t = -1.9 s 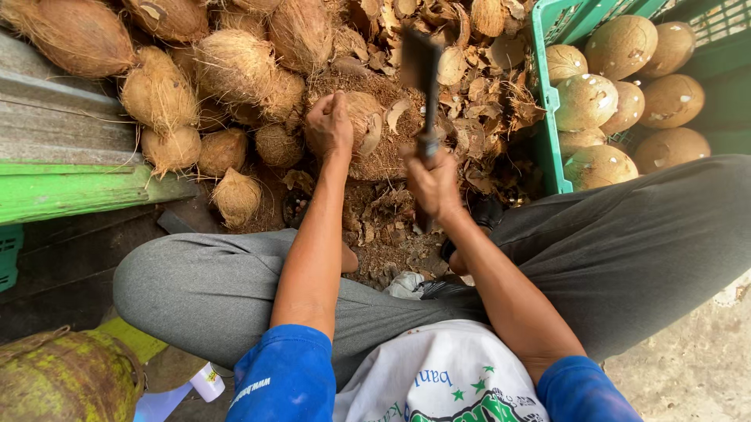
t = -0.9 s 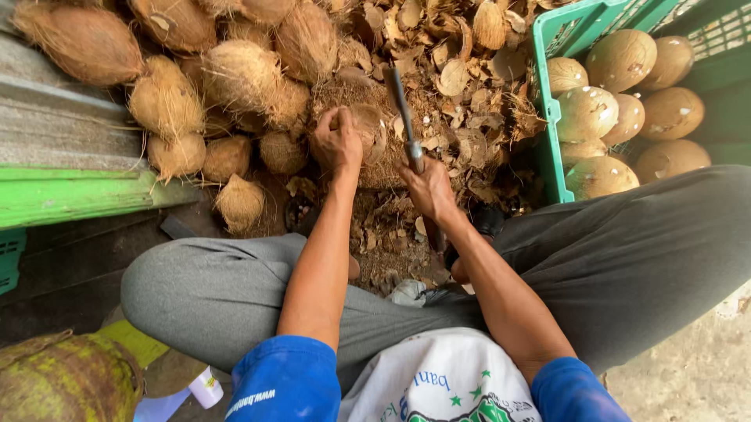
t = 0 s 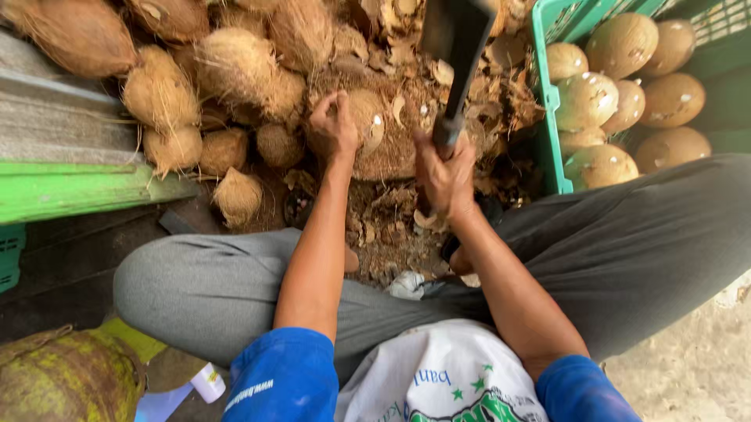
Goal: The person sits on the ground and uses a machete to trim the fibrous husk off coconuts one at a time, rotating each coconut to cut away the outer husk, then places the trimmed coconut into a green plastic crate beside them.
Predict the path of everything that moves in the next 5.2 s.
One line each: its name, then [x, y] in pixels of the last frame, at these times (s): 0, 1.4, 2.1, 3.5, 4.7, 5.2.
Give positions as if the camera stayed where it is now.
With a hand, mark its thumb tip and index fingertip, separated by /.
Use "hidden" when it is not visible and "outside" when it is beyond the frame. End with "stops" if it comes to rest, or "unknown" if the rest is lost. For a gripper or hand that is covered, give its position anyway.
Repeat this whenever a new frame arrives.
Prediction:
machete with dark blade: [453, 103] [424, 115] [403, 134] [421, 127] [394, 136] [397, 147]
left hand: [341, 92]/[341, 97] [345, 106]/[333, 101] [338, 86]/[342, 96] [336, 99]/[339, 110] [325, 98]/[331, 111] [335, 102]/[334, 113]
right hand: [416, 136]/[422, 154] [407, 144]/[423, 163] [390, 161]/[403, 179] [408, 147]/[419, 161] [383, 151]/[396, 173] [396, 167]/[400, 176]

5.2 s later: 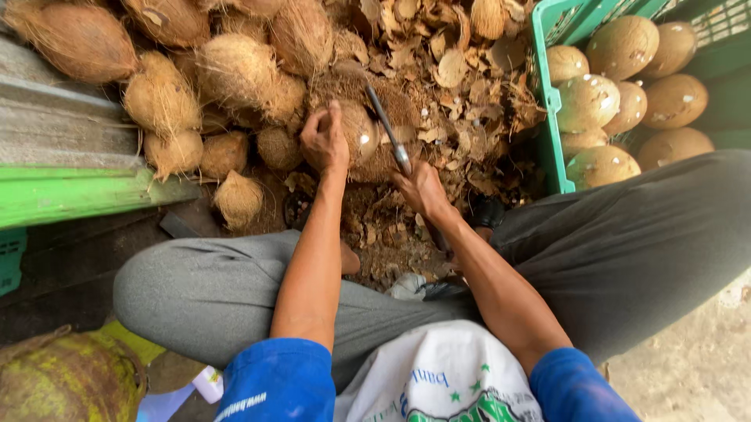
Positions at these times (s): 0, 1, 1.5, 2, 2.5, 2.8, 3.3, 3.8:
machete with dark blade: [398, 149] [421, 126] [397, 145] [403, 142] [422, 118] [402, 143] [421, 118] [404, 148]
right hand: [397, 170]/[401, 179] [396, 149]/[406, 170] [389, 164]/[400, 180] [397, 167]/[408, 181] [405, 154]/[415, 173] [395, 166]/[408, 183] [405, 148]/[419, 169] [395, 161]/[400, 175]

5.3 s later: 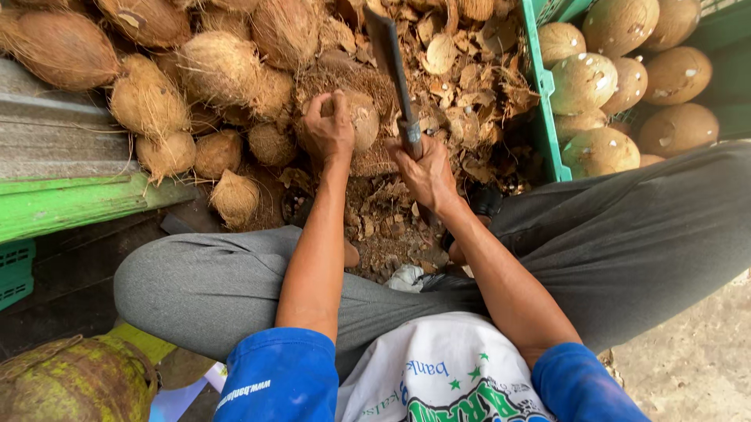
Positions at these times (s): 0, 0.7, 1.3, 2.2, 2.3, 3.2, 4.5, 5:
machete with dark blade: [407, 117] [394, 135] [416, 108] [400, 125] [398, 128] [401, 121] [403, 119] [397, 124]
left hand: [339, 91]/[337, 102] [339, 102]/[331, 97] [334, 87]/[338, 98] [316, 101]/[322, 111] [309, 101]/[317, 117] [331, 90]/[337, 98] [326, 97]/[328, 102] [330, 97]/[331, 101]
right hand: [396, 150]/[404, 167] [393, 158]/[402, 171] [401, 145]/[409, 163] [392, 154]/[410, 166] [391, 159]/[406, 170] [392, 154]/[408, 171] [401, 151]/[397, 151] [389, 151]/[399, 166]

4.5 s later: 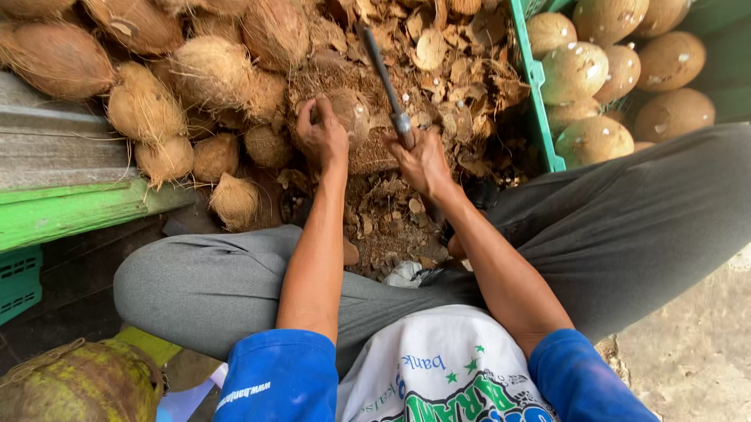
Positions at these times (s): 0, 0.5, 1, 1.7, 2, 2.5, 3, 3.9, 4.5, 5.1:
machete with dark blade: [398, 115] [392, 120] [385, 141] [403, 123] [417, 91] [399, 121] [387, 132] [394, 135] [405, 101] [400, 128]
brown coconut with white chips: [338, 120] [338, 121] [319, 130] [339, 119] [337, 120] [337, 123] [340, 122] [337, 121] [343, 117] [343, 119]
left hand: [320, 97]/[323, 102] [324, 96]/[326, 100] [293, 109]/[301, 117] [323, 84]/[327, 102] [318, 89]/[327, 109] [321, 90]/[327, 103] [327, 91]/[332, 106] [323, 91]/[327, 99] [322, 92]/[331, 100] [325, 90]/[333, 99]
right hand: [397, 148]/[392, 147] [385, 148]/[396, 162] [387, 168]/[393, 170] [392, 146]/[401, 150] [394, 137]/[408, 155] [380, 142]/[395, 161] [384, 151]/[390, 165] [386, 157]/[403, 168] [390, 138]/[400, 157] [393, 149]/[396, 164]

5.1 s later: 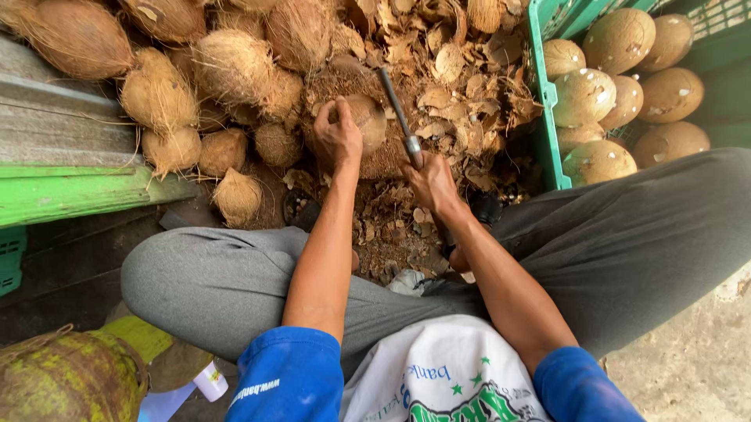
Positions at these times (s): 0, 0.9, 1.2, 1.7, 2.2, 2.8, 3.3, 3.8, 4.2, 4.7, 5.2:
machete with dark blade: [410, 138] [410, 140] [439, 110] [395, 144] [402, 146] [422, 118] [416, 132] [402, 138] [408, 149] [403, 140] [407, 141]
left hand: [339, 96]/[344, 106] [335, 90]/[341, 107] [337, 95]/[340, 111] [335, 95]/[340, 111] [333, 99]/[340, 112] [339, 98]/[344, 110] [337, 92]/[340, 105] [341, 91]/[342, 104] [338, 99]/[339, 108] [341, 102]/[331, 98] [346, 101]/[337, 102]
right hand: [401, 158]/[403, 173] [395, 155]/[411, 176] [403, 142]/[416, 167] [392, 158]/[398, 174] [393, 165]/[403, 176] [405, 153]/[413, 170] [395, 155]/[406, 173] [398, 161]/[401, 175] [400, 169]/[413, 185] [392, 166]/[401, 177] [408, 163]/[409, 173]

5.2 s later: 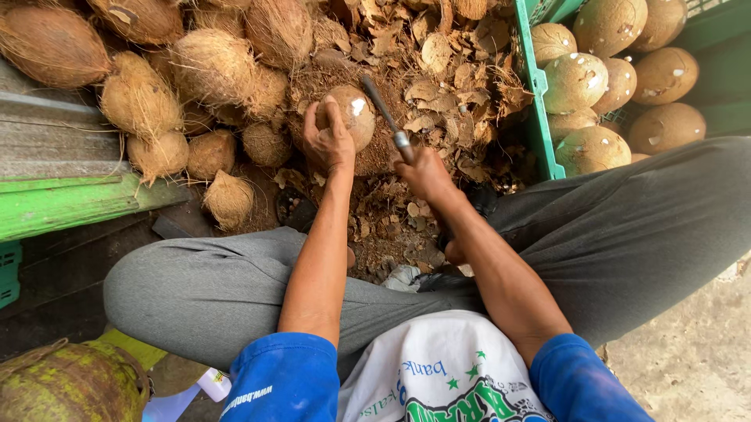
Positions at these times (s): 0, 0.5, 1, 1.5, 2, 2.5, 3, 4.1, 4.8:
machete with dark blade: [398, 135] [400, 130] [400, 126] [416, 107] [394, 136] [397, 126] [394, 133] [406, 123] [395, 126]
left hand: [334, 97]/[326, 98] [333, 102]/[332, 108] [336, 100]/[322, 101] [328, 83]/[330, 92] [332, 86]/[331, 96] [331, 87]/[331, 96] [323, 99]/[322, 101] [329, 89]/[334, 101] [326, 92]/[329, 104]
right hand: [400, 157]/[402, 168] [395, 154]/[406, 169] [400, 156]/[407, 161] [400, 142]/[405, 157] [388, 152]/[392, 168] [392, 149]/[400, 160] [391, 161]/[399, 172] [388, 147]/[390, 160] [384, 148]/[400, 164]

